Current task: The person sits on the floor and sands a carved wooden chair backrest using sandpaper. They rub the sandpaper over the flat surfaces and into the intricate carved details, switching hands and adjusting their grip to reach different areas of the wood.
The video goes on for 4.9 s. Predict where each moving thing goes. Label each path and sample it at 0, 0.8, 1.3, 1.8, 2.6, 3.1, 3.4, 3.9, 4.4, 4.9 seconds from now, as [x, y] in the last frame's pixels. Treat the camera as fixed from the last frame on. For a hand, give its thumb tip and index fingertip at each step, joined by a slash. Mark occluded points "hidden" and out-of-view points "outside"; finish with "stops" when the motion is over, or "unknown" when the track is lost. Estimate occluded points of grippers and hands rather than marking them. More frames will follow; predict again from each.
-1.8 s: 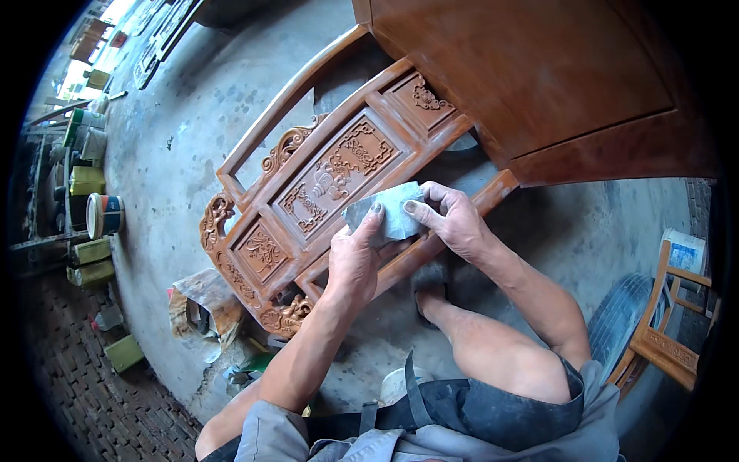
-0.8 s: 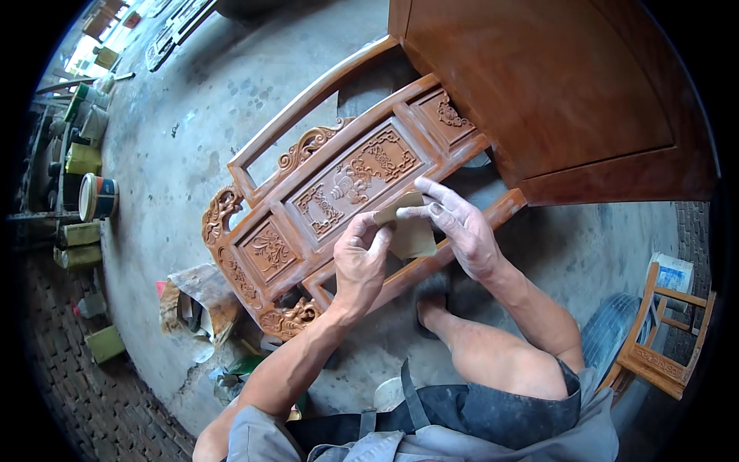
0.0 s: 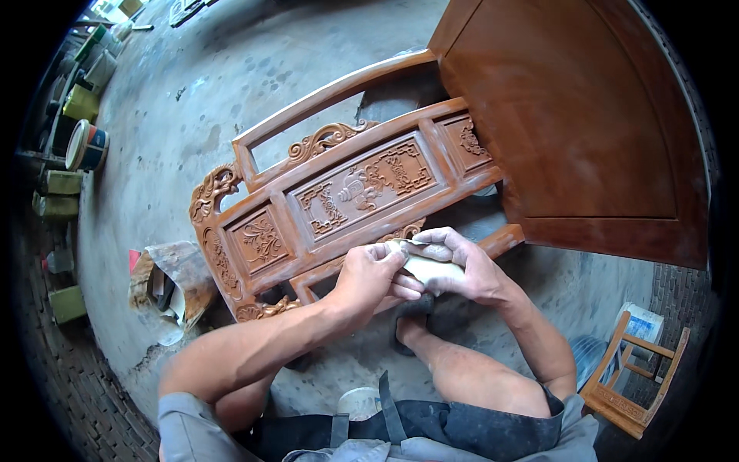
folded pale sandpaper: [425, 266] [394, 207] [400, 199] [405, 203] [399, 194] [397, 193] [399, 188] [417, 163] [391, 165] [402, 159]
left hand: [402, 252]/[411, 260] [282, 334]/[295, 344] [287, 357]/[292, 366] [282, 347]/[291, 353] stops
right hand: [423, 294]/[413, 239] [407, 219]/[393, 193] [410, 214]/[397, 185] [413, 207]/[395, 182] [409, 197]/[383, 178] [407, 198]/[388, 174] [403, 191]/[383, 171] [413, 165]/[400, 154] [398, 162]/[379, 156] [405, 164]/[379, 158]

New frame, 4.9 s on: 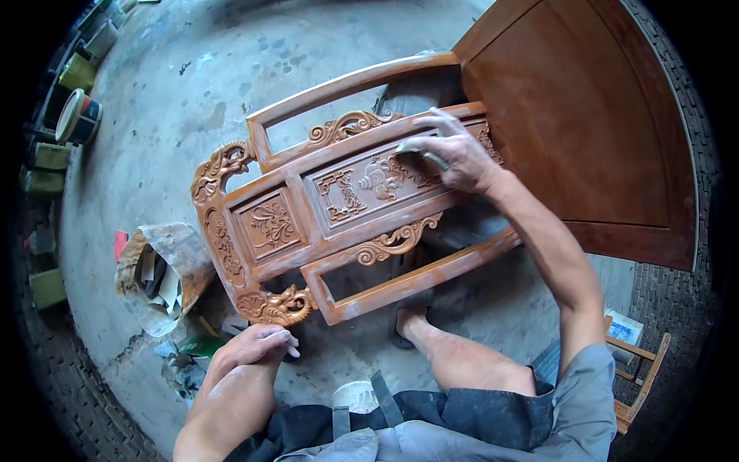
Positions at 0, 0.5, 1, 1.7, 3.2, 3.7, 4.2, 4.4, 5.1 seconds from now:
folded pale sandpaper: [420, 154] [411, 168] [411, 180] [428, 171] [440, 180] [444, 197] [450, 189] [448, 183] [455, 165]
right hand: [422, 159]/[399, 151] [420, 174]/[401, 157] [424, 195]/[409, 169] [438, 185]/[427, 160] [446, 178]/[435, 159] [450, 199]/[439, 175] [455, 186]/[445, 161] [457, 196]/[448, 169] [462, 189]/[462, 165]

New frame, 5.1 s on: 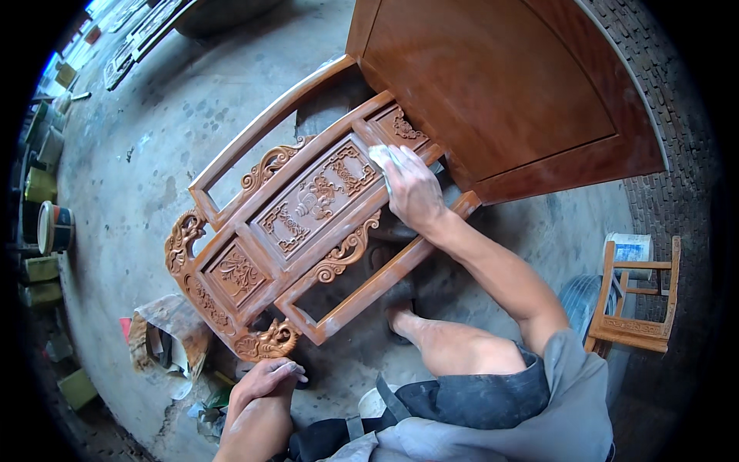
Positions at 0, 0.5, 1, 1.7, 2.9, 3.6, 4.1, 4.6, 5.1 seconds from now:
folded pale sandpaper: [381, 161] [364, 149] [362, 145] [379, 151] [402, 183] [422, 153] [428, 156] [404, 185] [409, 187]
left hand: [289, 370]/[299, 375] [291, 373]/[298, 377] [272, 311]/[276, 306] [286, 344]/[288, 337] [286, 344]/[288, 342] [290, 338]/[291, 335] [279, 332]/[281, 329] stops
right hand: [396, 181]/[388, 159] [369, 156]/[362, 137] [371, 167]/[367, 143] [384, 176]/[384, 151] [412, 191]/[413, 162] [424, 172]/[421, 152] [434, 180]/[431, 150] [422, 197]/[420, 167] [414, 204]/[413, 173]

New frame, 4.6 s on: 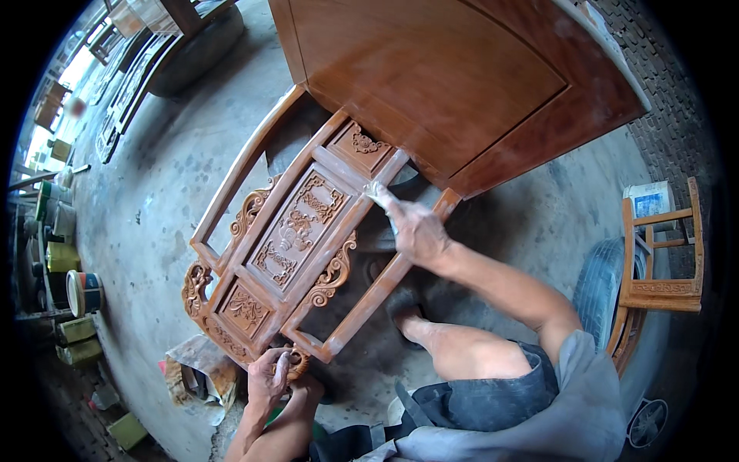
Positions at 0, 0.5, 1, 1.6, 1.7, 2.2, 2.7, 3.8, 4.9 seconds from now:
folded pale sandpaper: [379, 196] [382, 198] [387, 162] [379, 173] [385, 161] [389, 173] [367, 181] [338, 150] [355, 140]
left hand: [286, 357]/[289, 354] [287, 354]/[290, 350] [291, 354]/[294, 351] [293, 358]/[295, 353] [292, 359]/[294, 355] [299, 363]/[300, 360] [301, 365]/[301, 359] [316, 379]/[316, 373] [318, 377]/[318, 370]
right hand: [400, 204]/[391, 174] [393, 213]/[382, 183] [390, 167]/[386, 162] [389, 174]/[389, 166] [388, 169]/[386, 161] [391, 177]/[376, 165] [380, 178]/[356, 163] [347, 152]/[343, 139] [357, 151]/[354, 137]

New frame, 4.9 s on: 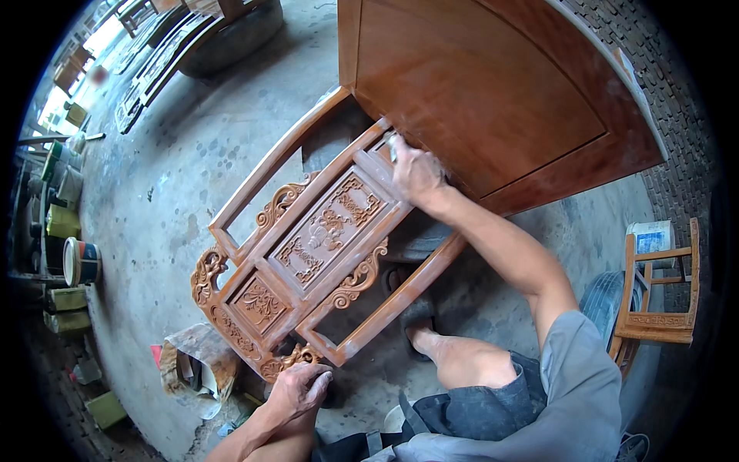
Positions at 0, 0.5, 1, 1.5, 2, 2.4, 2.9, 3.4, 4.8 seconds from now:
folded pale sandpaper: [394, 149] [389, 148] [386, 162] [390, 173] [408, 176] [398, 186] [422, 189] [400, 177] [390, 142]
right hand: [394, 160]/[392, 145] [395, 162]/[392, 139] [393, 176]/[385, 152] [400, 185]/[393, 168] [416, 190]/[413, 166] [409, 192]/[412, 170] [436, 194]/[419, 171] [418, 189]/[407, 170] [394, 153]/[392, 133]

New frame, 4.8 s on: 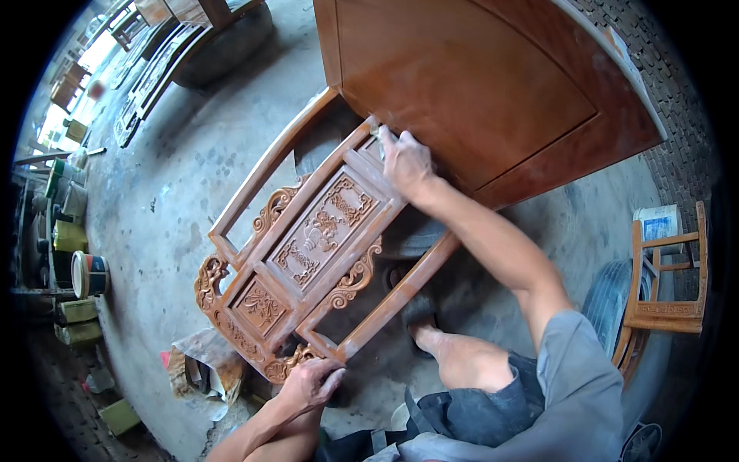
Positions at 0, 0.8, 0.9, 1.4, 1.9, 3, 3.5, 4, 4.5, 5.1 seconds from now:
folded pale sandpaper: [380, 141] [332, 147] [363, 121] [362, 127] [367, 148] [350, 145] [351, 134] [335, 157] [330, 166] [308, 209]
left hand: [339, 376]/[340, 368] [330, 373]/[331, 365] [331, 371]/[332, 363] [252, 297]/[241, 283] [245, 298]/[226, 287] [245, 290]/[229, 285] stops
right hand: [385, 152]/[381, 131] [347, 156]/[349, 130] [358, 149]/[360, 124] [356, 154]/[359, 127] [368, 147]/[369, 128] [359, 157]/[341, 143] [364, 146]/[346, 131] [353, 176]/[334, 158] [342, 182]/[330, 168] [330, 219]/[306, 199]

